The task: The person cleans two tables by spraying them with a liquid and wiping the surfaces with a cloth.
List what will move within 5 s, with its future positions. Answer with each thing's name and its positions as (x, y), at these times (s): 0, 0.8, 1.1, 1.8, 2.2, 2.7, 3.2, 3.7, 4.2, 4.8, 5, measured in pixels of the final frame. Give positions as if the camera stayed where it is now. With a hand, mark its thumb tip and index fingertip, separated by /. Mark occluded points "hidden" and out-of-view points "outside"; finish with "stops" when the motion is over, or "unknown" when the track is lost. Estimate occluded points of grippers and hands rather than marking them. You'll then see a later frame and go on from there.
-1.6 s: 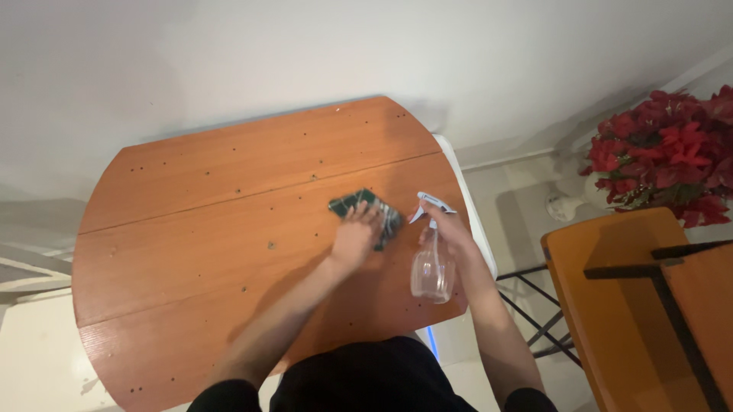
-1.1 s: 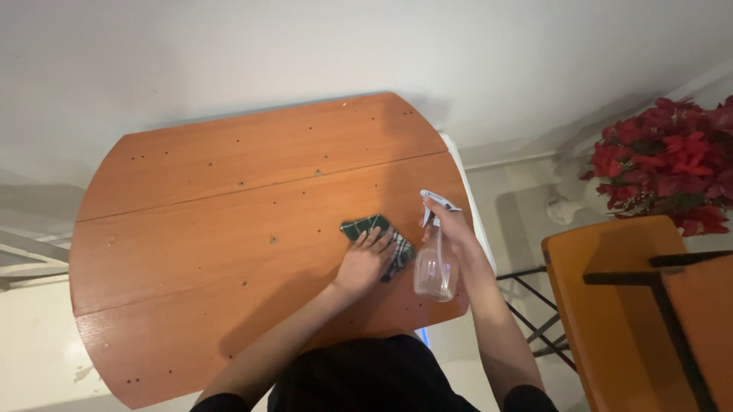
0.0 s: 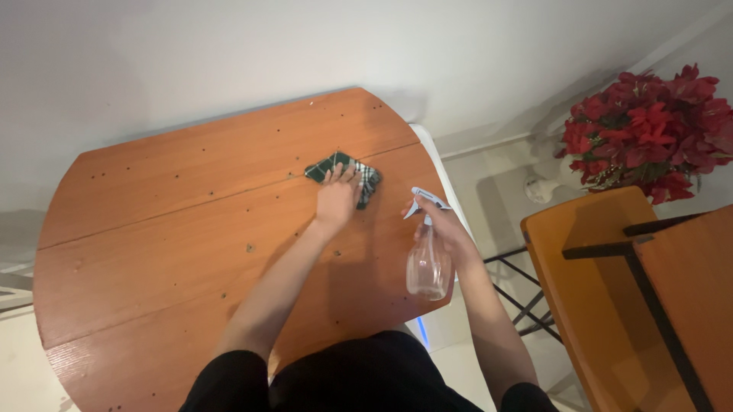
green plaid cloth: (345, 176) (372, 242) (371, 217) (361, 171) (369, 211) (373, 229) (371, 191) (367, 167) (387, 223) (385, 202) (377, 183)
left hand: (359, 187)/(358, 173) (380, 260)/(385, 244) (382, 232)/(384, 218) (375, 182)/(376, 170) (378, 227)/(383, 213) (380, 247)/(386, 230) (382, 205)/(384, 191) (379, 179)/(382, 167) (393, 240)/(399, 226) (393, 219)/(398, 204) (388, 194)/(390, 183)
right hand: (418, 195)/(411, 204) (417, 190)/(413, 202) (419, 190)/(413, 197) (423, 189)/(415, 200) (427, 187)/(422, 196) (425, 189)/(419, 192) (432, 186)/(424, 192) (432, 187)/(425, 188) (436, 188)/(430, 189) (441, 188)/(430, 187) (442, 188)/(432, 191)

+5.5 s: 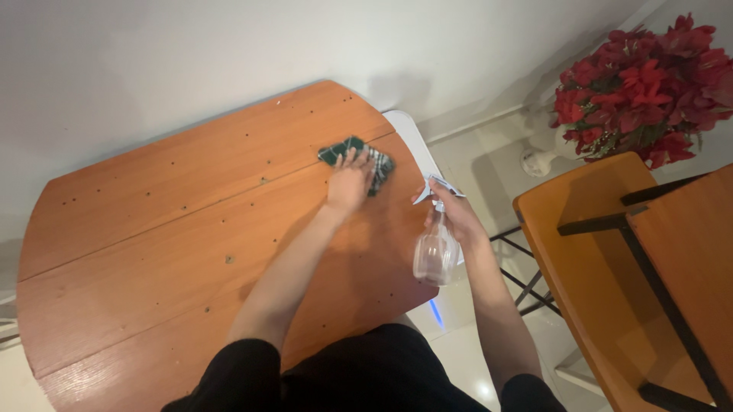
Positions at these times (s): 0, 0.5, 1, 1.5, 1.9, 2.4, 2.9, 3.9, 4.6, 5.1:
green plaid cloth: (357, 161) (391, 221) (385, 190) (372, 152) (391, 191) (400, 206) (395, 163) (400, 183) (404, 252) (403, 263)
clear spray bottle: (435, 238) (438, 239) (440, 238) (441, 237) (442, 235) (442, 237) (447, 239) (460, 247) (472, 262) (455, 251)
left hand: (370, 173)/(372, 160) (399, 239)/(405, 224) (394, 207)/(399, 192) (386, 163)/(388, 152) (397, 210)/(404, 195) (409, 225)/(415, 211) (403, 177)/(408, 164) (408, 202)/(414, 187) (418, 285)/(415, 260) (404, 287)/(416, 270)
right hand: (432, 180)/(421, 190) (434, 181)/(428, 189) (437, 181)/(425, 191) (439, 180)/(425, 190) (445, 179)/(430, 187) (438, 179)/(432, 192) (444, 183)/(432, 193) (457, 192)/(445, 201) (449, 209)/(446, 226) (429, 199)/(423, 201)

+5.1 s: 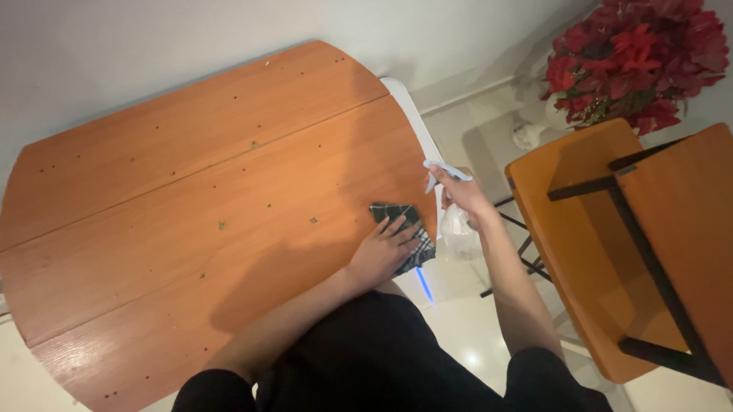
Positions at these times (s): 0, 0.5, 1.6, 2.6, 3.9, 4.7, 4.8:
green plaid cloth: (404, 233) (386, 179) (399, 247) (364, 166) (384, 234) (361, 176) (361, 182)
clear spray bottle: (457, 221) (450, 217) (430, 216) (431, 218) (423, 219) stops
left hand: (406, 257)/(418, 241) (393, 197)/(401, 183) (397, 277)/(410, 264) (373, 183)/(381, 168) (381, 260)/(400, 240) (371, 192)/(375, 178) (371, 201)/(377, 184)
right hand: (432, 168)/(425, 171) (425, 163)/(421, 178) (403, 157)/(400, 167) (409, 159)/(403, 172) (396, 167)/(391, 173) (391, 165)/(384, 175) (389, 162)/(385, 180)

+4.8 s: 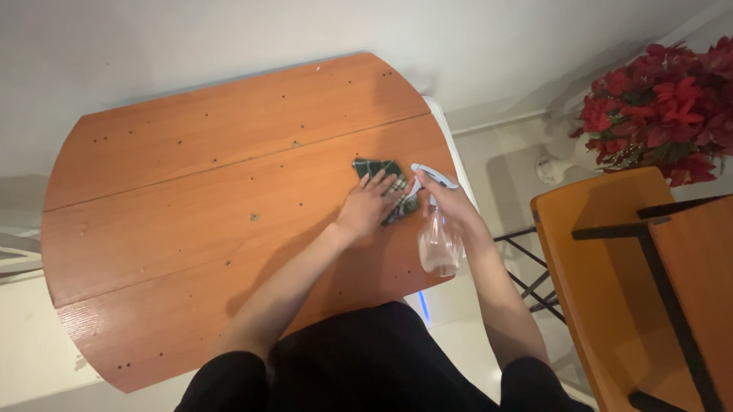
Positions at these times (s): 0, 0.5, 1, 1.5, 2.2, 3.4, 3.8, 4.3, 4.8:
green plaid cloth: (385, 188) (395, 259) (394, 260) (372, 202) (371, 207) (382, 247) (369, 207) (364, 203) (375, 264)
clear spray bottle: (439, 229) (430, 223) (430, 225) (430, 227) (430, 226) (425, 225) (427, 228) (426, 229) (421, 228)
left hand: (392, 207)/(400, 190) (386, 296)/(405, 272) (392, 299)/(402, 274) (376, 220)/(385, 206) (371, 232)/(384, 211) (380, 272)/(394, 258) (373, 226)/(382, 213) (368, 223)/(379, 207) (372, 303)/(380, 282)
right hand: (417, 170)/(410, 187) (409, 165)/(399, 168) (406, 169)/(398, 170) (405, 170)/(396, 177) (409, 168)/(402, 179) (397, 172)/(390, 176) (398, 173)/(393, 186) (399, 175)/(395, 189) (392, 171)/(389, 187)

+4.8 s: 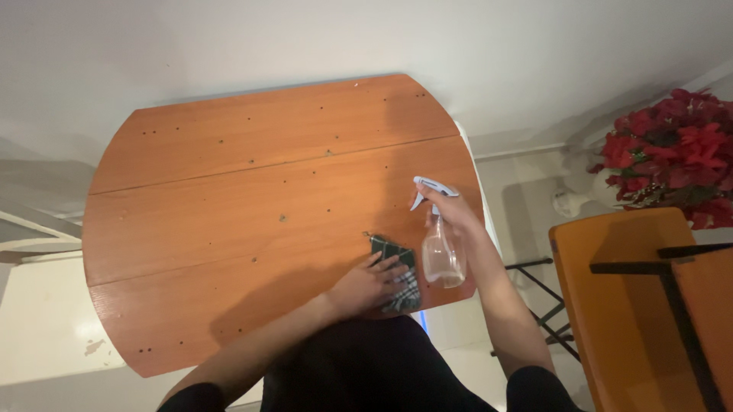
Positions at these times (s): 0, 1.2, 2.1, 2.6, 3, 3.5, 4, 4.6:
green plaid cloth: (394, 272) (384, 215) (384, 255) (386, 272) (380, 243) (373, 205) (369, 205) (384, 264)
clear spray bottle: (442, 240) (443, 244) (438, 241) (433, 241) (430, 246) (431, 248) (430, 246) (426, 241)
left hand: (389, 311)/(397, 290) (388, 234)/(398, 220) (381, 279)/(395, 265) (386, 312)/(396, 283) (377, 264)/(393, 249) (376, 223)/(386, 210) (374, 222)/(383, 208) (380, 292)/(395, 276)
right hand: (419, 183)/(414, 198) (418, 188)/(414, 200) (412, 195)/(409, 187) (408, 191)/(405, 188) (406, 191)/(398, 193) (405, 193)/(401, 204) (405, 199)/(404, 189) (402, 191)/(401, 195)

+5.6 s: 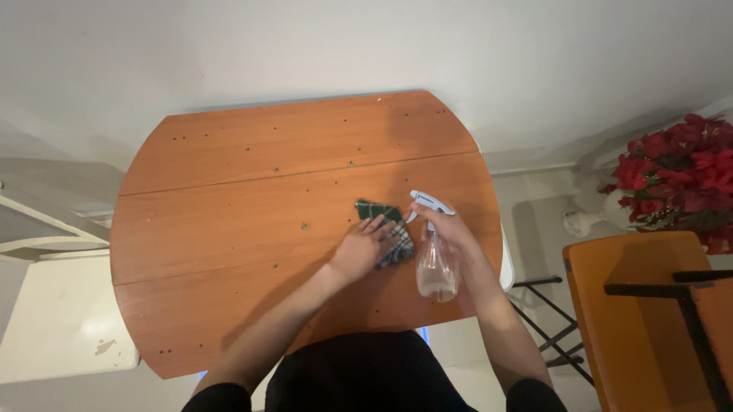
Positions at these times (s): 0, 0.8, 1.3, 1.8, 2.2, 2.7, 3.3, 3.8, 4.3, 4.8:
green plaid cloth: (385, 232) (381, 230) (391, 279) (392, 278) (383, 248) (365, 206) (366, 224) (383, 284) (381, 274) (360, 219)
clear spray bottle: (435, 254) (436, 251) (432, 247) (430, 250) (431, 252) (433, 253) (427, 252) (420, 249) stops
left hand: (383, 251)/(396, 238) (380, 250)/(393, 237) (392, 316)/(401, 291) (390, 304)/(405, 288) (380, 267)/(396, 255) (371, 222)/(378, 208) (370, 245)/(378, 230) (384, 321)/(392, 301) (375, 303)/(393, 285) (358, 250)/(373, 227)
right hand: (415, 205)/(411, 197) (414, 198)/(411, 208) (413, 198)/(409, 193) (409, 199)/(404, 193) (410, 201)/(405, 195) (412, 202)/(409, 198) (405, 202)/(401, 207) (394, 202)/(393, 205) (392, 200)/(387, 198) (393, 205)/(388, 208)

